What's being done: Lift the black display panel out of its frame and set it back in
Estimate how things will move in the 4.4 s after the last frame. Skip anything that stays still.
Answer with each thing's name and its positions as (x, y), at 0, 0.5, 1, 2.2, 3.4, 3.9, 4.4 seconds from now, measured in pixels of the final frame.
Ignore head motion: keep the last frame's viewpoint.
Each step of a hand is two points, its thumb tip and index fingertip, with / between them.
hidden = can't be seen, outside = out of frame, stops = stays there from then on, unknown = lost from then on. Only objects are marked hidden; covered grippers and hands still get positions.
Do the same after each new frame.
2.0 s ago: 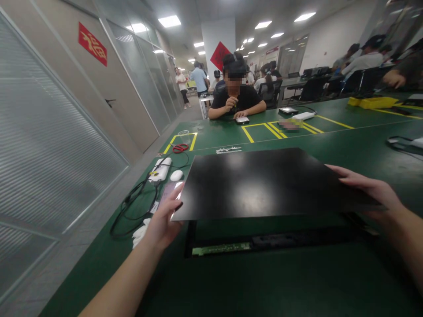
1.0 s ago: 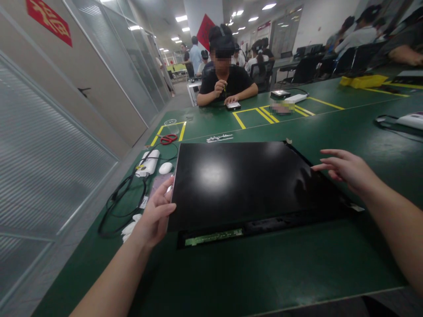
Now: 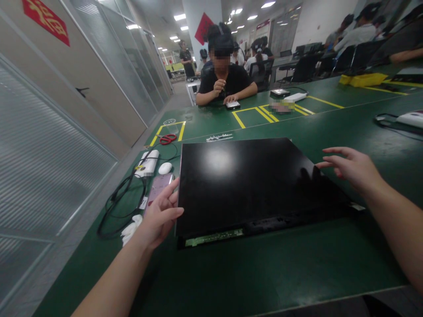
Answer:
black display panel: (246, 180) (246, 181) (246, 184) (250, 184) (253, 184) (257, 182) (258, 182)
left hand: (185, 210)/(185, 176) (185, 207)/(186, 176) (187, 208)/(188, 177) (197, 206)/(190, 182) (196, 207)/(193, 188) (196, 208)/(194, 190) (199, 207)/(194, 185)
right hand: (326, 158)/(322, 152) (322, 161)/(318, 154) (318, 167)/(315, 164) stops

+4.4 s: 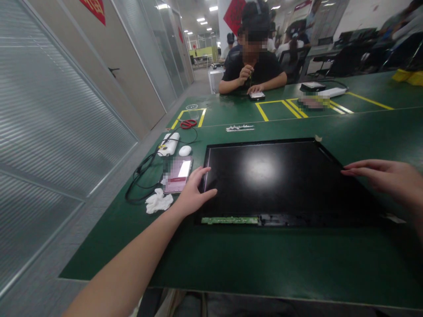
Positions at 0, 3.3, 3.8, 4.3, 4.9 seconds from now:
left hand: (216, 191)/(212, 169) (211, 211)/(218, 210) (211, 211)/(220, 208) (215, 202)/(221, 200) (229, 238)/(237, 197)

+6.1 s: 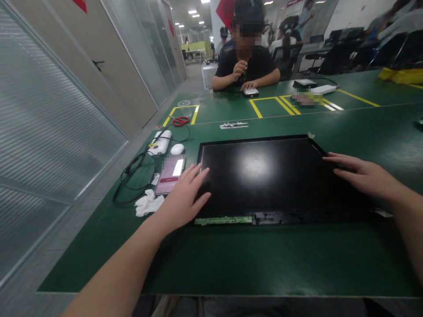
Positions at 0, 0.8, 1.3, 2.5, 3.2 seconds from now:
left hand: (209, 195)/(209, 172) (196, 189)/(202, 172) (200, 186)/(203, 164) (206, 177)/(202, 168) (201, 176)/(208, 164)

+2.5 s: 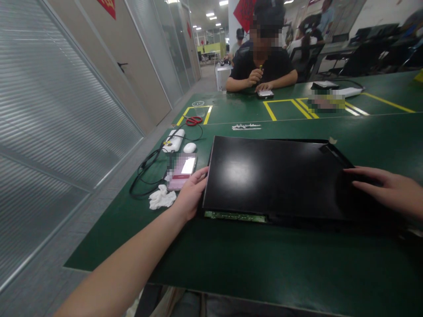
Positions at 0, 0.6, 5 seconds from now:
black display panel: (286, 176) (286, 177) (415, 153)
left hand: (218, 177)/(213, 168) (213, 175)/(220, 164) (234, 228)/(239, 201)
right hand: (357, 184)/(347, 171) (358, 185)/(346, 171) outside

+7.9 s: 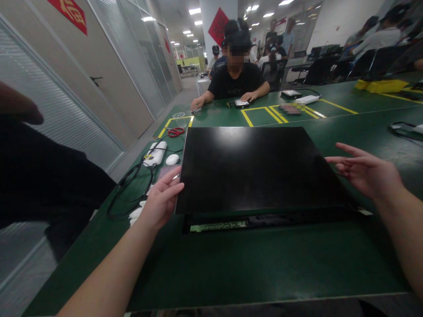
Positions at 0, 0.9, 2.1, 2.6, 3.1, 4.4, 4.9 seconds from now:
black display panel: (254, 167) (265, 164) (265, 167) (265, 167) (262, 167) (262, 176) (261, 177)
left hand: (188, 183)/(186, 167) (197, 193)/(192, 175) (198, 197)/(194, 182) (198, 198)/(194, 182) (198, 198)/(194, 181) (197, 195)/(195, 182) (197, 195)/(197, 183)
right hand: (349, 162)/(339, 146) (348, 163)/(344, 146) (342, 165)/(341, 147) (342, 165)/(340, 148) (339, 168)/(337, 149) (328, 172)/(327, 152) (323, 173)/(323, 154)

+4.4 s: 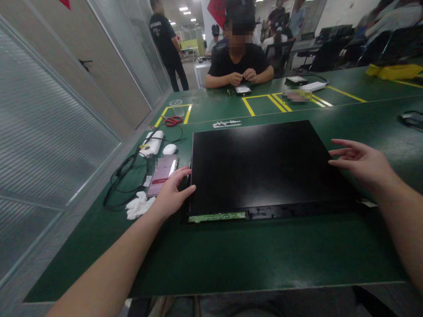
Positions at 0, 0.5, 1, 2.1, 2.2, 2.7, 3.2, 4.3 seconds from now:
right hand: (332, 163)/(333, 141) (327, 164)/(328, 144) (326, 166)/(325, 146) (326, 166)/(325, 147) (326, 166)/(325, 147) (325, 165)/(324, 148) (325, 166)/(323, 150) (331, 159)/(325, 154)

